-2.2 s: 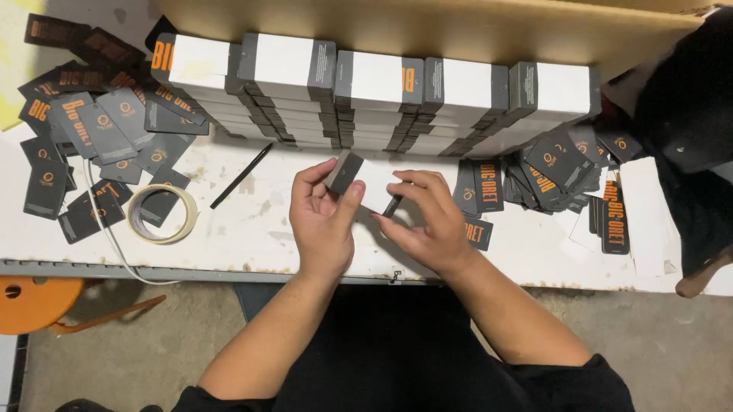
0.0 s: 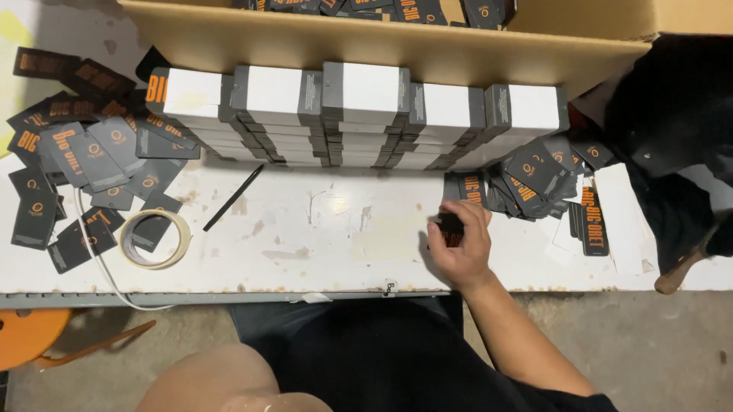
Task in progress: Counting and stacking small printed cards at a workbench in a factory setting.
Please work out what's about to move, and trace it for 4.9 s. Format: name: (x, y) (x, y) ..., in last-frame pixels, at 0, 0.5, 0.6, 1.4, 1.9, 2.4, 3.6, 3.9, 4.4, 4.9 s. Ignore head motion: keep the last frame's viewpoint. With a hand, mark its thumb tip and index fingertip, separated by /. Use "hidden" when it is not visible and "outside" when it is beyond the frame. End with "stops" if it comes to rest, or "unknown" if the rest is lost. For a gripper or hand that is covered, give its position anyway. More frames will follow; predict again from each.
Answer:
stack of black-and-orange cards: (451, 225) (482, 227) (478, 227) (477, 206) (462, 193) (428, 207) (376, 214) (383, 207) (384, 210) (399, 215)
right hand: (431, 221)/(446, 204) (464, 219)/(479, 202) (465, 217)/(479, 200) (442, 211)/(475, 190) (455, 211)/(471, 187) (437, 213)/(432, 189) (385, 207)/(386, 198) (409, 191)/(405, 186) (403, 195)/(399, 191) (412, 199)/(400, 195)

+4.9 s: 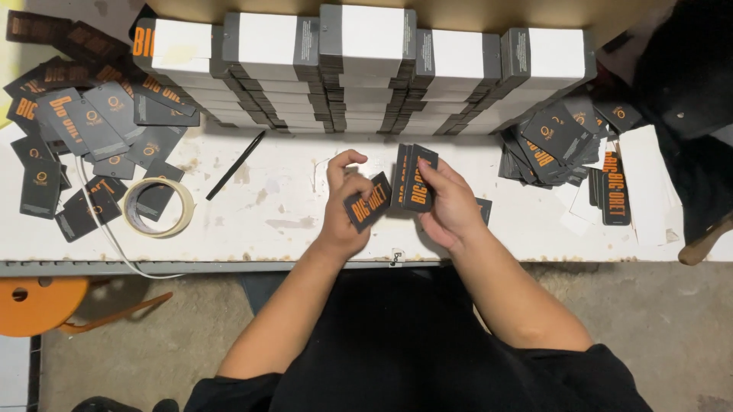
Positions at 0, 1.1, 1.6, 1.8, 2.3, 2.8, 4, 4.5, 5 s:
stack of black-and-orange cards: (410, 180) (370, 187) (376, 197) (379, 199) (384, 200) (386, 199) (382, 218) (383, 211) (392, 205)
single black BIG ORET card: (483, 211) (483, 211) (483, 211) (483, 211) (483, 211) (483, 211) (406, 211) (397, 196) hidden
left hand: (379, 197)/(364, 202) (368, 189)/(377, 144) (370, 188)/(381, 141) (377, 183)/(382, 150) (390, 188)/(376, 148) (394, 201)/(380, 192) (386, 200)/(390, 196) (386, 200)/(386, 190) (399, 215)/(383, 195)
right hand: (423, 164)/(411, 160) (374, 198)/(389, 149) (374, 223)/(365, 156) (380, 229)/(388, 148) (377, 232)/(403, 147) (376, 230)/(415, 146) (412, 229)/(387, 178) (403, 209)/(386, 186) (380, 250)/(415, 151)

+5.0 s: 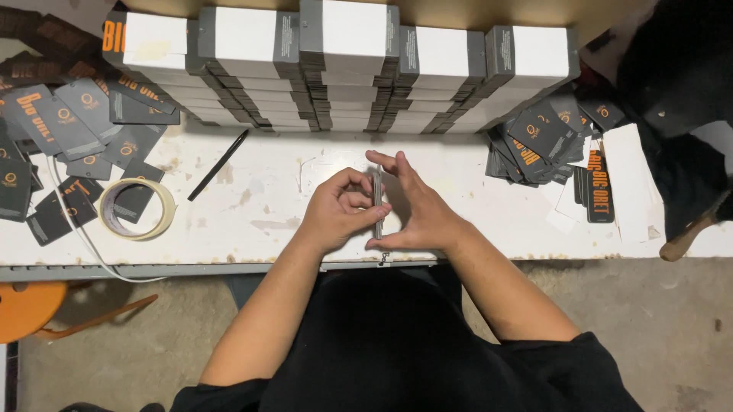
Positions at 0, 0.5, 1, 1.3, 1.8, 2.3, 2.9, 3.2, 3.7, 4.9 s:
bunch of black-and-orange cards: hidden hidden hidden hidden (569, 121) (586, 115) (594, 143) (592, 141) (561, 131) (564, 129)
left hand: (384, 215)/(369, 194) (382, 210)/(368, 192) (383, 212)/(367, 205) (387, 211)/(372, 206) (383, 208)/(371, 204) (379, 200)/(372, 197) stops
right hand: (366, 250)/(399, 149) (362, 249)/(392, 152) (367, 246)/(397, 154) (372, 253)/(395, 152) (529, 144)/(562, 125) (595, 128)/(588, 125) (591, 143)/(604, 144) (591, 151)/(597, 150) (553, 137)/(564, 113) (526, 145)/(568, 114)

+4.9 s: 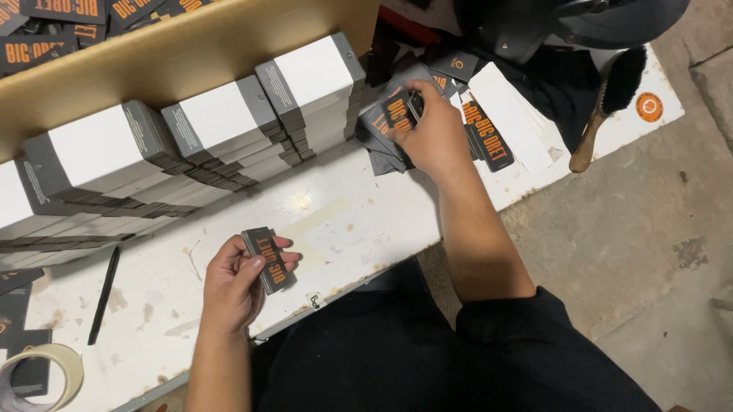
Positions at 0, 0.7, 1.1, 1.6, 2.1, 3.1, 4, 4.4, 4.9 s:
stack of black-and-orange cards: (268, 259) (266, 257) (267, 257) (267, 255) (296, 237) (268, 243) (283, 244) (272, 241) (273, 247)
bunch of black-and-orange cards: (410, 109) (446, 99) (399, 123) (398, 165) (330, 204) (447, 121) (325, 213) (345, 184) (409, 126)
left hand: (263, 259)/(262, 254) (259, 259)/(261, 252) (259, 260)/(262, 249) (276, 250)/(272, 228) (314, 228)/(291, 217) (292, 234)/(275, 209) (311, 243)/(292, 215) (293, 238)/(278, 209) (283, 235)/(276, 210)
right hand: (386, 138)/(409, 91) (416, 115)/(432, 87) (384, 156)/(395, 108) (384, 190)/(371, 138) (312, 222)/(311, 176) (421, 137)/(433, 100) (306, 224)/(304, 182) (335, 195)/(318, 162) (387, 146)/(416, 91)

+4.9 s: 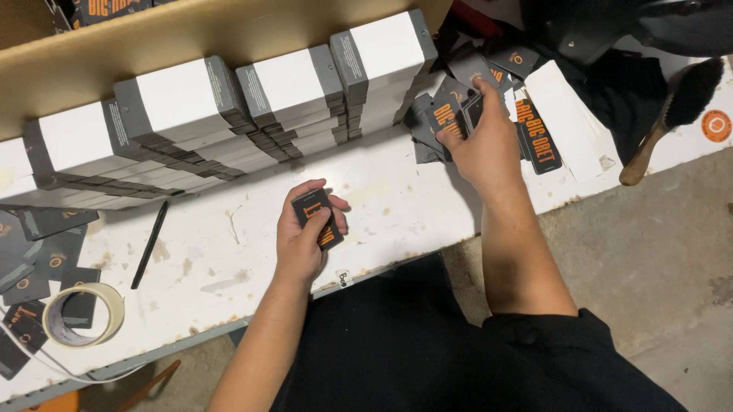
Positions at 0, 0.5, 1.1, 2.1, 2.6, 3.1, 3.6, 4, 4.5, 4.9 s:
stack of black-and-orange cards: (317, 219) (311, 216) (307, 220) (296, 212) (304, 214) (318, 232) (327, 228) (328, 234) (332, 228) (325, 241)
bunch of black-and-orange cards: (467, 114) (463, 132) (350, 215) (338, 206) hidden hidden hidden hidden hidden hidden
left hand: (328, 208)/(324, 183) (324, 208)/(317, 179) (292, 203)/(309, 183) (313, 210)/(295, 188) (317, 226)/(294, 179) (323, 212)/(308, 176) (329, 211)/(317, 175) (330, 207)/(312, 168) (347, 241)/(310, 177) (340, 256)/(296, 184)
right hand: (441, 133)/(479, 80) (448, 147)/(444, 82) (340, 197)/(325, 167) (343, 231)/(352, 200) (319, 245)/(341, 231) (331, 287)/(314, 207) (323, 269)/(323, 170) (324, 269)/(323, 175) (321, 264)/(333, 168) (339, 268)/(307, 195)

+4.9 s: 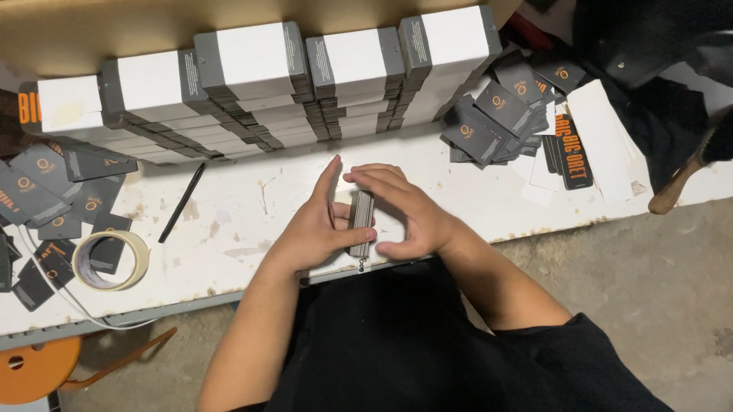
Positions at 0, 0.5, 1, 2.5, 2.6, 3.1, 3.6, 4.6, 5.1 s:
stack of black-and-orange cards: (361, 223) (339, 203) (330, 191) (348, 187) (347, 187) (353, 183) (351, 182) (351, 186) (349, 193)
left hand: (372, 239)/(336, 166) (296, 184)/(347, 175) (341, 190)/(350, 176) (349, 198)/(347, 183) (352, 199)/(348, 186) (343, 194)/(345, 182) (342, 195)/(343, 185) (336, 198)/(343, 176) (347, 194)/(349, 187)
right hand: (373, 250)/(353, 175) (359, 219)/(359, 199) (339, 206)/(369, 190) (364, 176)/(366, 171) (364, 178)/(364, 173) (377, 167)/(374, 164) (378, 165)/(373, 161) (374, 167)/(370, 164) (363, 178)/(359, 179)

